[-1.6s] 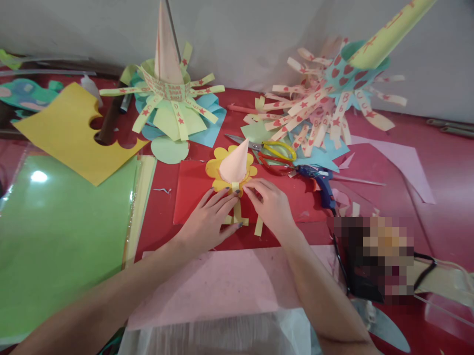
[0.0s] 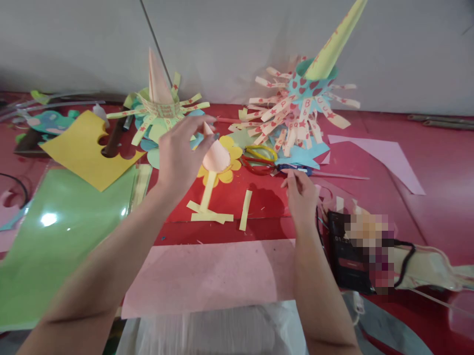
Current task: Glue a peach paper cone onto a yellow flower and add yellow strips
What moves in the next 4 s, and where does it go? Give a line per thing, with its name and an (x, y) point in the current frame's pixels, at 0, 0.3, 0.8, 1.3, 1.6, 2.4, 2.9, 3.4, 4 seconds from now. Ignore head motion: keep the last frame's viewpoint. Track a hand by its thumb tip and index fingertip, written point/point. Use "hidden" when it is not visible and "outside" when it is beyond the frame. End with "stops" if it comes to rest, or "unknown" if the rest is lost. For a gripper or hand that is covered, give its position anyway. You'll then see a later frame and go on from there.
yellow paper flower with peach cone: (219, 158) (224, 159) (228, 166) (224, 168) stops
yellow paper strip: (208, 191) (197, 185) (210, 171) (197, 187) stops
yellow paper strip: (206, 212) (206, 212) (206, 212) (206, 212) (206, 212) (206, 212) (206, 212) (213, 210) (203, 202)
yellow paper strip: (245, 210) (245, 210) (245, 210) (245, 210) (245, 206) (211, 159) (243, 218) stops
left hand: (214, 133)/(216, 125) (225, 140)/(230, 126) (216, 171)/(217, 167) (215, 212)/(217, 207) (237, 222)/(245, 216) (194, 190)/(209, 180) (217, 225)/(230, 220) (214, 213)/(214, 211) (216, 215)/(220, 218)
right hand: (290, 172)/(282, 172) (290, 172)/(280, 172) (281, 175)/(273, 175) (304, 177)/(314, 177) (293, 183)/(306, 181) stops

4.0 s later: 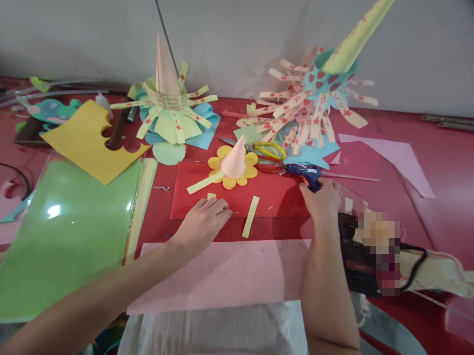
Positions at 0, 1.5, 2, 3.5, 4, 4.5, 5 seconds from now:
blue hot glue gun: (307, 174) (262, 175) (262, 175) (313, 171) (307, 176) stops
yellow paper strip: hidden (226, 217) (226, 217) (227, 218) (227, 218) (226, 216) (218, 180)
yellow paper strip: (212, 199) (204, 211) stops
left hand: (223, 213)/(227, 216) (214, 190)/(223, 189) (213, 190)/(223, 189) (222, 203)/(226, 204) (220, 218)/(233, 221) (222, 215)/(230, 220) (208, 183)/(205, 180)
right hand: (302, 185)/(313, 180) (263, 187)/(270, 180) (264, 188)/(270, 179) (304, 183)/(321, 178) (249, 193)/(249, 199) (253, 189)/(252, 195) (239, 195)/(237, 194)

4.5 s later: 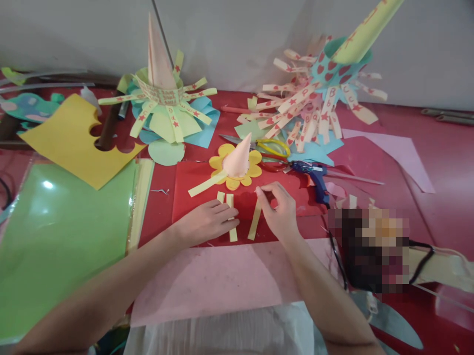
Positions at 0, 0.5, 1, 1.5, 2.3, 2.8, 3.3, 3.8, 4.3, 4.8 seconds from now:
yellow paper strip: (231, 218) (222, 181) (247, 191) (249, 194) (234, 191) (233, 192) (233, 192) (233, 192) (233, 192) (233, 196)
left hand: (228, 219)/(235, 223) (212, 185)/(209, 182) (232, 199)/(229, 197) (234, 213)/(241, 212) (230, 211)/(236, 206) (230, 212)/(235, 209) (229, 210)/(234, 211) (230, 211)/(234, 211) (232, 211)/(236, 210) (232, 206)/(237, 189)
right hand: (260, 191)/(259, 197) (246, 198)/(242, 195) (255, 188)/(254, 197) (254, 188)/(255, 196) (237, 187)/(241, 174) (238, 186)/(234, 183) (239, 186)/(232, 182) (242, 185)/(234, 181) stops

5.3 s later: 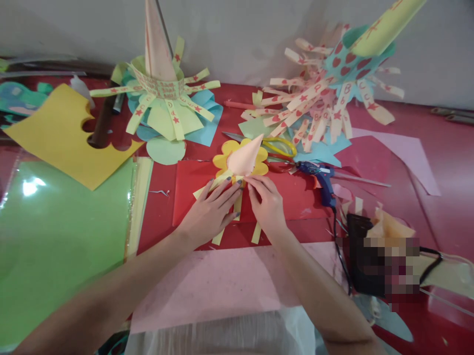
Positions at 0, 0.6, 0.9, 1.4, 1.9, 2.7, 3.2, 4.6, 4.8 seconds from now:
yellow paper flower with peach cone: (241, 161) (241, 161) (240, 161) (240, 161) (241, 162) (248, 162) (250, 157) (244, 156) (244, 156)
yellow paper strip: (238, 200) (238, 201) (239, 201) (239, 201) (239, 199) (247, 205) (227, 193) (222, 179) (222, 179)
left hand: (237, 211)/(243, 192) (237, 210)/(243, 192) (236, 210)/(243, 192) (236, 209)/(243, 193) (239, 184)/(248, 179) (269, 132)/(265, 131) (260, 126)/(269, 130) (220, 165)/(222, 166) (219, 170)/(222, 171)
right hand: (253, 187)/(242, 179) (254, 188)/(240, 178) (254, 192)/(237, 177) (255, 192)/(239, 179) (292, 186)/(278, 182) (334, 183)/(340, 177) (316, 181)/(325, 182) (318, 182)/(332, 173) (284, 195)/(278, 191)

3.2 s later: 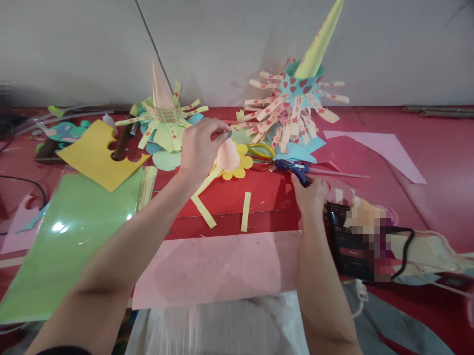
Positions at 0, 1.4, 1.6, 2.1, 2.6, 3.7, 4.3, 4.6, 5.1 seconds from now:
blue hot glue gun: (296, 170) (292, 170) (292, 171) (292, 171) (292, 171) (290, 168) (292, 168) (270, 167) (254, 169)
yellow paper strip: (246, 212) (246, 212) (246, 212) (240, 207) (234, 194) (229, 192) stops
left hand: (226, 132)/(231, 134) (204, 165)/(207, 166) (207, 171)/(210, 172) (207, 174)/(209, 175) (205, 172)/(208, 173) (199, 169)/(203, 170) (200, 170)/(204, 171) (206, 173)/(210, 171) (210, 178)/(215, 166)
right hand: (293, 176)/(303, 177) (289, 175)/(301, 166) (261, 188)/(257, 186) (249, 197)/(250, 194) (242, 191)/(244, 191) (295, 169)/(303, 168) (289, 178)/(300, 176) (267, 177)/(280, 172) (254, 180)/(264, 173)

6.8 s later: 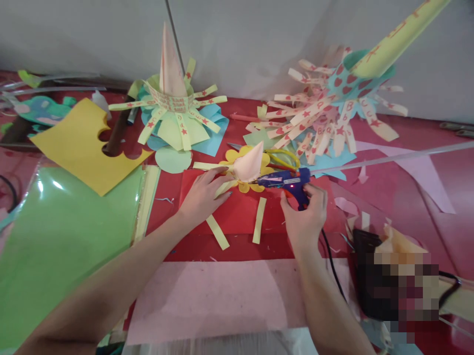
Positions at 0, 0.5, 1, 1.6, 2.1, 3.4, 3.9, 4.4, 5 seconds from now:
blue hot glue gun: (290, 182) (350, 180) (333, 179) (336, 182) stops
yellow paper strip: (259, 220) (259, 220) (259, 220) (260, 220) (262, 219) (243, 198) stops
left hand: (228, 191)/(233, 179) (215, 175)/(216, 161) (259, 254)/(256, 237) (252, 232)/(255, 232) (255, 240)/(255, 242) (234, 227)/(241, 230) (238, 224)/(243, 224) (247, 220)/(245, 214) (243, 215)/(246, 199)
right hand: (286, 194)/(298, 187) (333, 187)/(349, 188) (334, 188)/(345, 181) (282, 194)/(277, 208) (263, 202)/(268, 206) (249, 186)/(248, 188) stops

